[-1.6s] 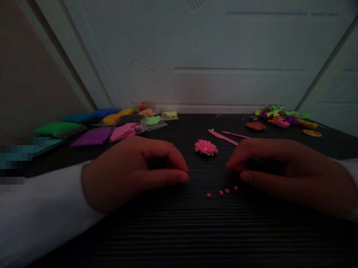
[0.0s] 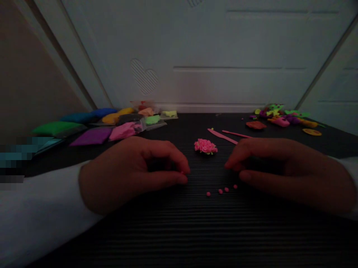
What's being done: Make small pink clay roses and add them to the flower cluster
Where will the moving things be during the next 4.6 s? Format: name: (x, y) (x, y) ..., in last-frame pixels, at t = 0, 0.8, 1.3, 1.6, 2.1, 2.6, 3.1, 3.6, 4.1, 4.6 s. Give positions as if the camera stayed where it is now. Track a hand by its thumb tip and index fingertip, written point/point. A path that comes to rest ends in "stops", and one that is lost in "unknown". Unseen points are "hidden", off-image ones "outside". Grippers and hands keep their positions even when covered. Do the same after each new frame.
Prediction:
small pink clay piece: (182, 173) (189, 183) (193, 189) (193, 193) stops
left hand: (185, 177)/(185, 180) (187, 183)/(185, 190) (196, 194)/(199, 198) (197, 199)/(206, 196) (178, 174)/(188, 188) (174, 176)/(189, 190) (174, 176)/(190, 191) stops
right hand: (235, 175)/(227, 174) (235, 175)/(228, 176) (235, 182)/(227, 183) (230, 194)/(213, 194) (227, 191)/(209, 204) (227, 200)/(211, 210) (232, 196)/(214, 210) (227, 208)/(215, 220) (233, 194)/(212, 205) (235, 194)/(225, 211)

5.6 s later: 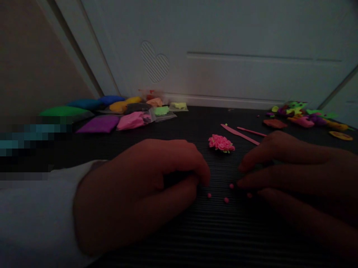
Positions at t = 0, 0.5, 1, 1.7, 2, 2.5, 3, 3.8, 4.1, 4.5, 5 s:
right hand: (256, 192)/(243, 202) (250, 200)/(232, 201) (248, 195)/(232, 192) (252, 203)/(229, 187) (258, 188)/(232, 190) (253, 197)/(229, 202) (255, 193)/(226, 195) (255, 191)/(228, 196) (258, 188)/(229, 189) (289, 192)/(253, 207) (284, 187)/(244, 197)

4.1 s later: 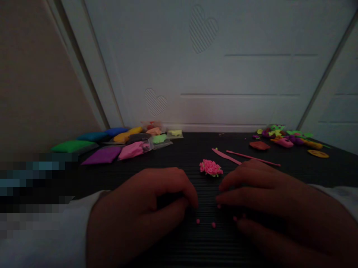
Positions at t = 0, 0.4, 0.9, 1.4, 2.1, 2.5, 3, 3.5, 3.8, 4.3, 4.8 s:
small pink clay piece: (244, 215) (244, 215) (244, 215) (244, 215) (240, 212) (239, 210) (235, 206) stops
left hand: (182, 200)/(195, 219) (182, 199)/(194, 219) (181, 200)/(195, 218) (182, 199)/(195, 216) (181, 201)/(194, 216) (181, 200)/(195, 216) (183, 201)/(197, 215) (171, 211)/(205, 232) (172, 213)/(206, 232) (172, 216)/(202, 237) (178, 223)/(193, 247)
right hand: (244, 211)/(217, 213) (268, 212)/(239, 231) (264, 207)/(231, 221) (263, 205)/(242, 223) (265, 209)/(244, 225) (259, 202)/(241, 218) (253, 198)/(232, 209) (256, 204)/(233, 215) stops

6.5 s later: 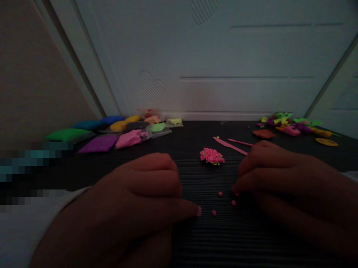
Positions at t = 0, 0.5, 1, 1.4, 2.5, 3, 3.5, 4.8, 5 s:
right hand: (257, 189)/(237, 204) (257, 189)/(235, 203) (257, 189)/(237, 204) (257, 189)/(236, 203) (256, 187)/(236, 203) (257, 188)/(236, 203) (257, 189)/(235, 202) (225, 215)/(211, 224) (224, 215)/(207, 223)

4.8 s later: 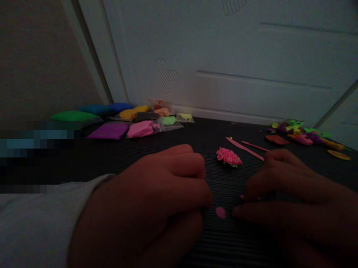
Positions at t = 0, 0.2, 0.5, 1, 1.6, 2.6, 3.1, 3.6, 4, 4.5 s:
left hand: (192, 198)/(212, 225) (193, 197)/(208, 224) (193, 197)/(212, 221) (190, 192)/(204, 216) (190, 181)/(200, 210) (192, 205)/(202, 231) (193, 205)/(201, 232) (193, 204)/(211, 229) (194, 202)/(210, 225) (194, 203)/(191, 231)
right hand: (249, 218)/(234, 226) (247, 218)/(231, 224) (252, 215)/(226, 215) (246, 217)/(215, 207) (249, 211)/(219, 221) (258, 211)/(230, 222) (257, 218)/(227, 224) (252, 212)/(223, 215) (224, 216)/(204, 208) (247, 216)/(227, 230)

